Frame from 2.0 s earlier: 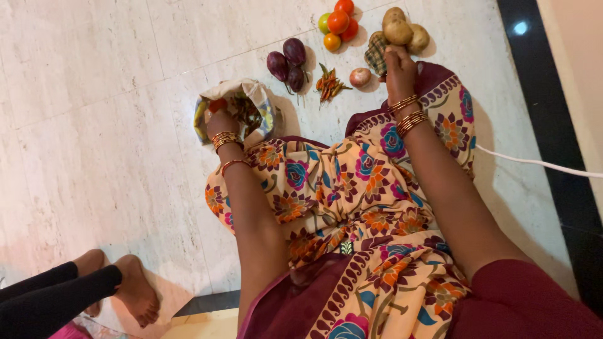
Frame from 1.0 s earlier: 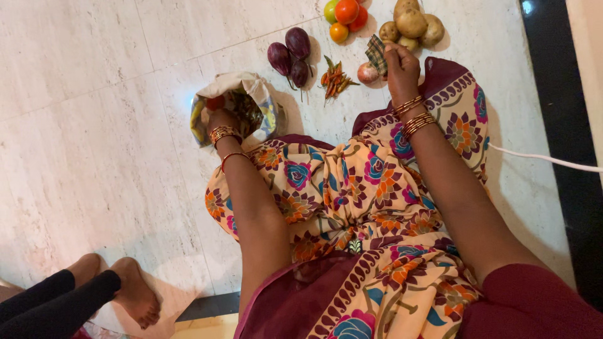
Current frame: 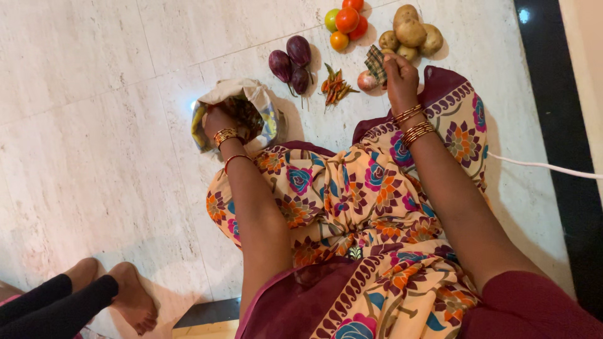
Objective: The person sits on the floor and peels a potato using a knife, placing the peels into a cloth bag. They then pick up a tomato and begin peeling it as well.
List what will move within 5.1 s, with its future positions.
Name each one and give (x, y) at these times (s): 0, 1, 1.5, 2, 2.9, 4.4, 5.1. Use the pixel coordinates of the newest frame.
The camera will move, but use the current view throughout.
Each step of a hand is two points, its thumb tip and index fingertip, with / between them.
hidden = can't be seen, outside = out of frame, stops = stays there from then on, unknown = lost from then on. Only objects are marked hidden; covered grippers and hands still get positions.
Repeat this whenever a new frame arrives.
red-orange tomato: (211, 109) (213, 111) (211, 107) (246, 103) (325, 93) (324, 84) (334, 75)
small green checked cloth: (376, 65) (373, 66) (373, 63) (376, 66) (373, 61) (335, 72) (345, 70)
left hand: (225, 110)/(222, 114) (231, 97)/(224, 96) (225, 104)/(223, 110) (230, 104)/(209, 100) (327, 93)/(323, 85) (343, 89)/(323, 67) (331, 76)/(329, 70)
right hand: (388, 57)/(381, 55) (384, 59)/(376, 59) (383, 56)/(376, 56) (386, 60)/(379, 58) (380, 60)/(378, 54) (346, 93)/(339, 78) (357, 87)/(351, 73)

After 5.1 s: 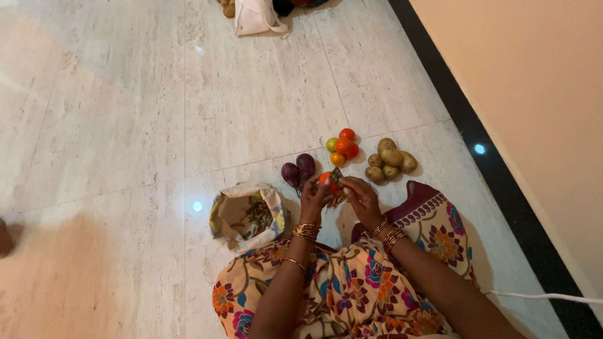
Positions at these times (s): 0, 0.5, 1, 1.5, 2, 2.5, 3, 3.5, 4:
left hand: (326, 183)/(324, 178) (327, 187)/(328, 187) (324, 186)/(327, 188) (325, 184)/(323, 184) (328, 186)/(331, 189) (318, 182)/(322, 185) (339, 192)/(335, 182) (327, 183)/(324, 177) (342, 192)/(330, 181)

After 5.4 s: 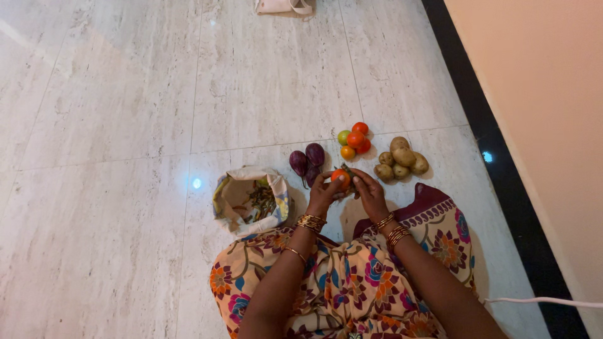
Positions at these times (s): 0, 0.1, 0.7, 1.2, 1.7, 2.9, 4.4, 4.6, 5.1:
red-orange tomato: (340, 180) (335, 177) (346, 187) (329, 173) (341, 186) (331, 177) (334, 179) (346, 189) (329, 176)
left hand: (339, 178)/(336, 174) (334, 175)/(332, 172) (343, 181)/(344, 184) (328, 173)/(327, 171) (333, 175)/(337, 176) (340, 184)/(332, 174) (338, 179)/(335, 180) (353, 193)/(341, 183) (329, 174)/(332, 179)
right hand: (356, 179)/(350, 169) (354, 183)/(348, 172) (355, 179)/(347, 171) (347, 188)/(343, 176) (352, 180)/(344, 172) (351, 185)/(346, 175) (349, 187)/(347, 175) (357, 177)/(347, 175) (345, 192)/(341, 179)

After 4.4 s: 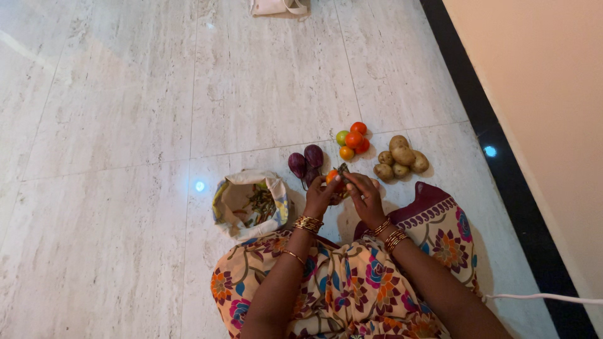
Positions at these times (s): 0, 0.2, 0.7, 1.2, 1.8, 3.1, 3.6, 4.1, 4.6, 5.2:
red-orange tomato: (334, 178) (346, 189) (329, 175) (350, 189) (343, 191) hidden hidden hidden (335, 206) (264, 192)
small green checked cloth: (343, 173) (343, 175) (339, 176) (345, 176) (341, 177) (328, 184) (341, 199) (339, 198) (334, 191) (328, 212)
left hand: (338, 178)/(335, 180) (353, 192)/(341, 183) (329, 174)/(332, 179) (350, 191)/(345, 183) (352, 199)/(337, 183) (341, 225)/(348, 220) (342, 219)/(330, 209) (343, 212)/(330, 194) (341, 215)/(327, 191) (270, 195)/(255, 184)
right hand: (348, 186)/(346, 174) (357, 176)/(346, 174) (344, 191)/(340, 178) (360, 176)/(350, 174) (355, 180)/(347, 179) (336, 191)/(331, 184) (336, 204)/(334, 195) (334, 202)/(331, 194) (338, 196)/(332, 191) (330, 216)/(327, 210)

